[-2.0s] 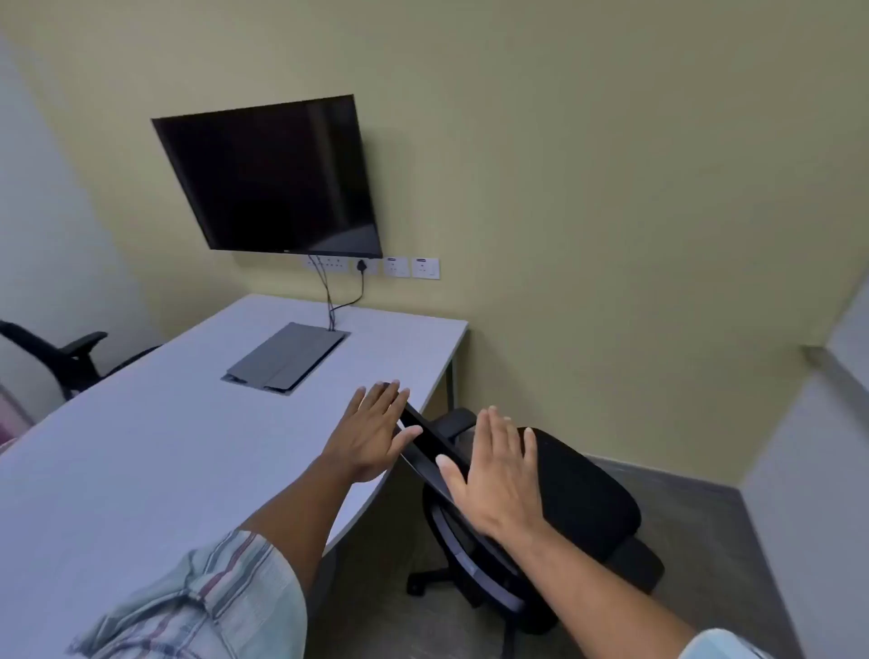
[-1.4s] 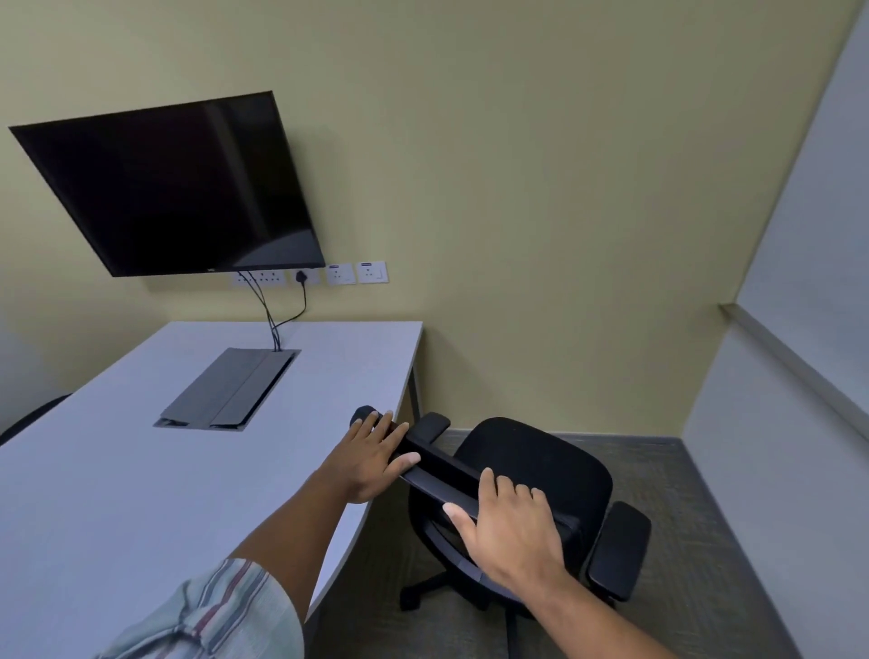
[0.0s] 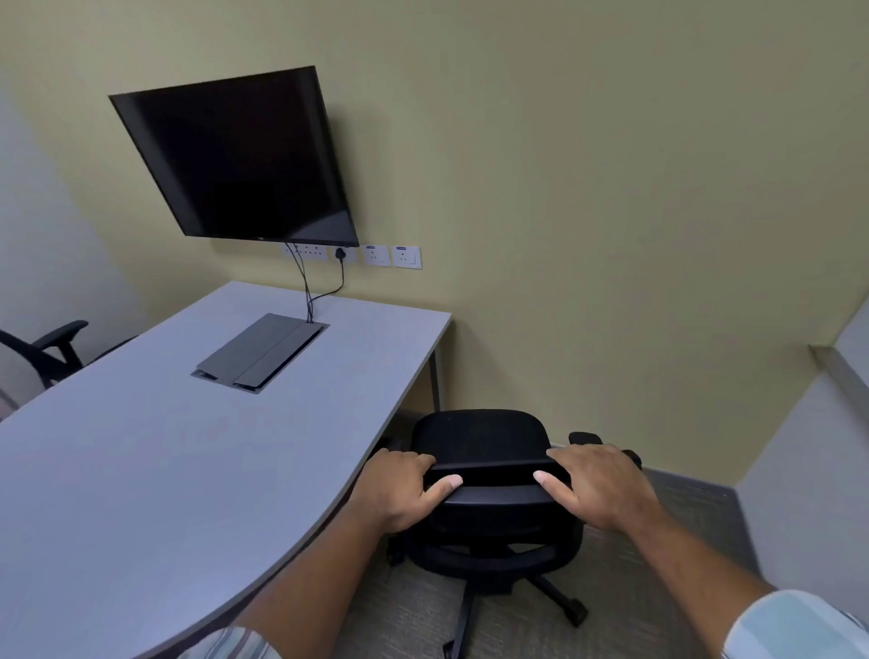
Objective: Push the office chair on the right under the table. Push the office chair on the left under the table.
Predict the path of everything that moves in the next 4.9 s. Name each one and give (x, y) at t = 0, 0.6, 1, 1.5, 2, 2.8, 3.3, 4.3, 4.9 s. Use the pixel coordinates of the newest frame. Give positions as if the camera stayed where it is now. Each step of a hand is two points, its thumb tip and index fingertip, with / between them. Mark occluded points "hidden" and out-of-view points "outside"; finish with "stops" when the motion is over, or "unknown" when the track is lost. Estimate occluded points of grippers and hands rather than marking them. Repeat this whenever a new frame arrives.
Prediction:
black office chair: (489, 503) (492, 469) (459, 442) (439, 420) (453, 384) (453, 355) (449, 353) (435, 377) hidden
left hand: (459, 476)/(426, 467) (458, 442)/(422, 465) (449, 430)/(415, 450) (440, 401)/(409, 423) (468, 366)/(434, 391) (448, 334)/(425, 363) (442, 331)/(421, 359) (336, 389)/(278, 384) (76, 589)/outside
right hand: (539, 470)/(555, 458) (527, 426)/(533, 419) (505, 385)/(508, 390) (476, 352)/(482, 364) (469, 319)/(487, 331) (447, 297)/(462, 304) (442, 292)/(451, 304) (372, 336)/(357, 313) (157, 466)/(141, 421)

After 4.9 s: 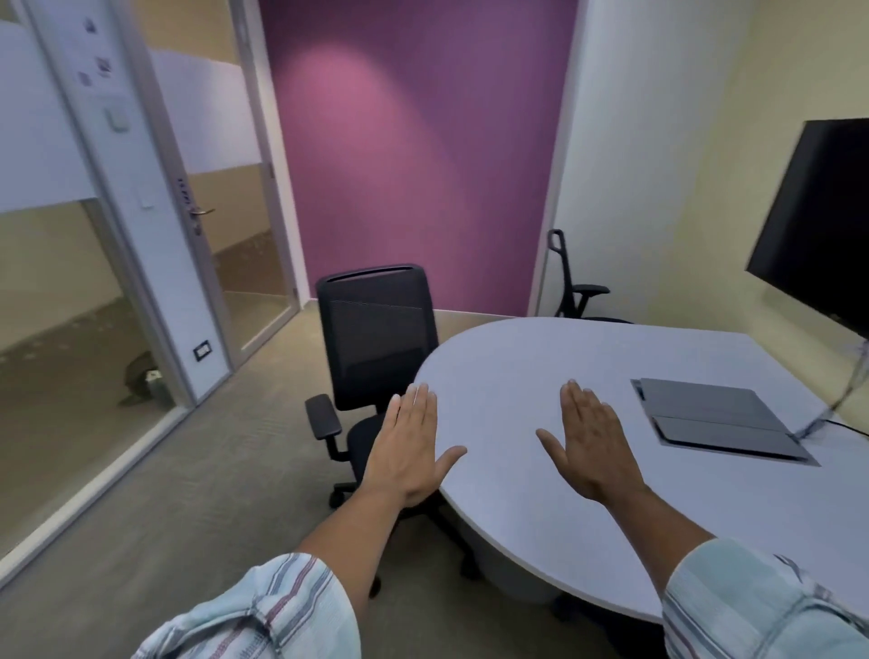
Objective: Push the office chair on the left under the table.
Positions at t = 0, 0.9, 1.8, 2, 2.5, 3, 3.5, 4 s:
left hand: (461, 443)/(427, 391) (246, 367)/(212, 344) (225, 306)/(207, 290) (217, 293)/(204, 276) (271, 269)/(269, 255) (331, 251)/(337, 237) (369, 248)/(389, 239) (373, 252)/(402, 247)
right hand: (547, 429)/(569, 390) (306, 348)/(325, 325) (282, 294)/(302, 279) (288, 282)/(311, 269) (317, 272)/(341, 265) (362, 263)/(388, 261) (376, 261)/(406, 267) (372, 268)/(395, 275)

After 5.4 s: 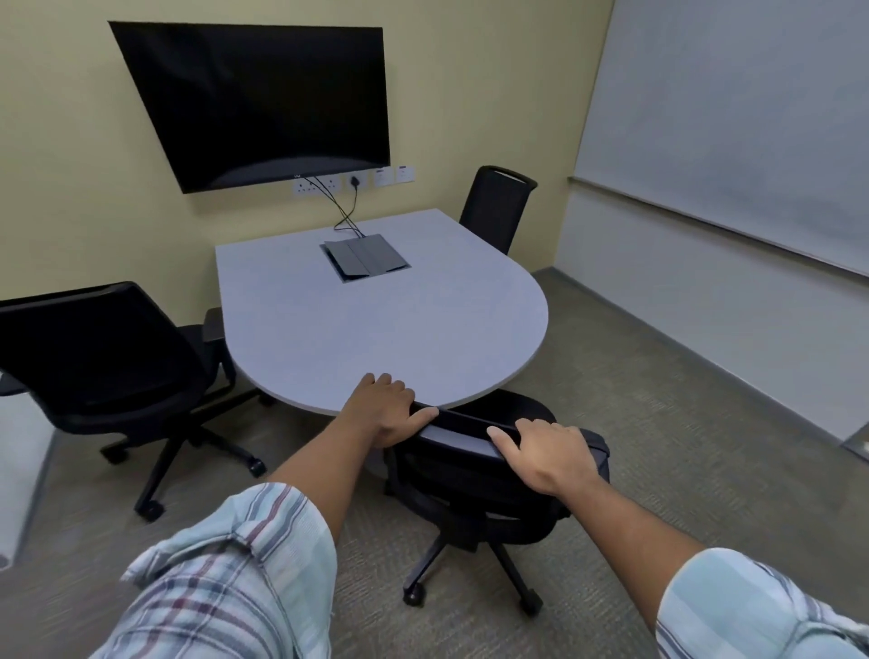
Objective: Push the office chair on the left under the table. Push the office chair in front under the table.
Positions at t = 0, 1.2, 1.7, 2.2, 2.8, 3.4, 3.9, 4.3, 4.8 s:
black office chair: (482, 476) (528, 467) (535, 462) (541, 464) (539, 464) (539, 464) (539, 464) hidden hidden
left hand: (434, 408)/(401, 407) (546, 413)/(511, 439) (565, 408)/(527, 426) (578, 414)/(531, 430) (563, 409)/(503, 372) (421, 395)/(362, 355) (205, 440)/(120, 413) (51, 483)/outside outside
right hand: (493, 431)/(523, 440) (611, 390)/(612, 397) (624, 378)/(623, 384) (641, 380)/(650, 391) (630, 371)/(615, 333) (515, 348)/(511, 303) (328, 363)/(333, 314) (166, 417)/(179, 360) (51, 397)/(68, 348)

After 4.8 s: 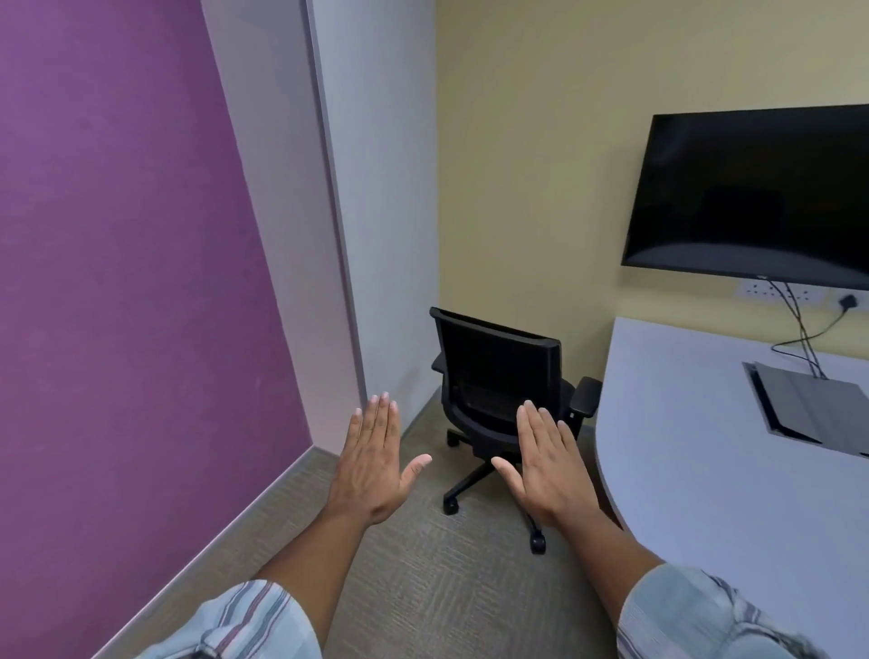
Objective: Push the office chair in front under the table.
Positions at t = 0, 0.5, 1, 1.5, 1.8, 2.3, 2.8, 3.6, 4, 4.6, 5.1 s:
black office chair: (500, 387) (500, 387) (500, 387) (497, 384) (499, 388) (502, 391) (508, 392) (536, 399) (548, 403) (556, 399) (567, 391)
left hand: (426, 454)/(389, 404) (441, 363)/(414, 333) (448, 325)/(433, 301) (456, 315)/(456, 300) (462, 315)/(464, 314) (472, 314)/(465, 321) (475, 311)/(467, 322) (502, 310)/(497, 315) (517, 307)/(517, 312) (532, 301)/(541, 307) (550, 294)/(562, 301)
right hand: (499, 452)/(524, 408) (490, 362)/(511, 335) (485, 327)/(512, 308) (478, 330)/(513, 313) (482, 323)/(515, 325) (501, 319)/(522, 340) (501, 322)/(519, 346) (517, 319)/(528, 345) (527, 320)/(533, 345) (533, 316)/(545, 342) (542, 301)/(544, 327)

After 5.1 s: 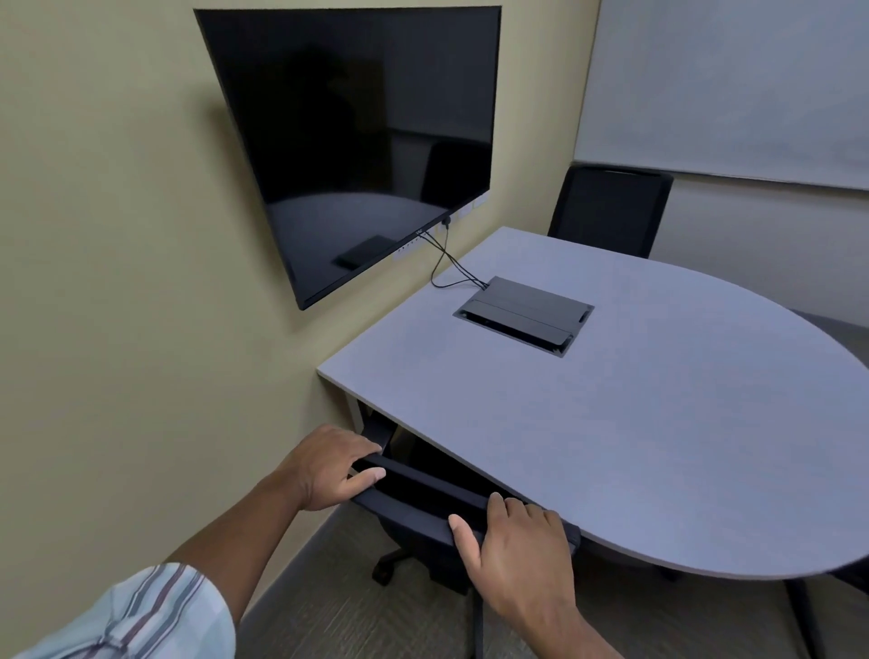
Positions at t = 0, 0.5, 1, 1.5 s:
black office chair: (434, 516) (421, 482) (422, 463) (422, 468)
left hand: (379, 467)/(376, 447) (377, 423)/(369, 420) (384, 400)/(384, 393) (374, 396)/(385, 377)
right hand: (458, 514)/(498, 539) (432, 476)/(471, 507) (434, 448)/(471, 482) (431, 447)/(472, 470)

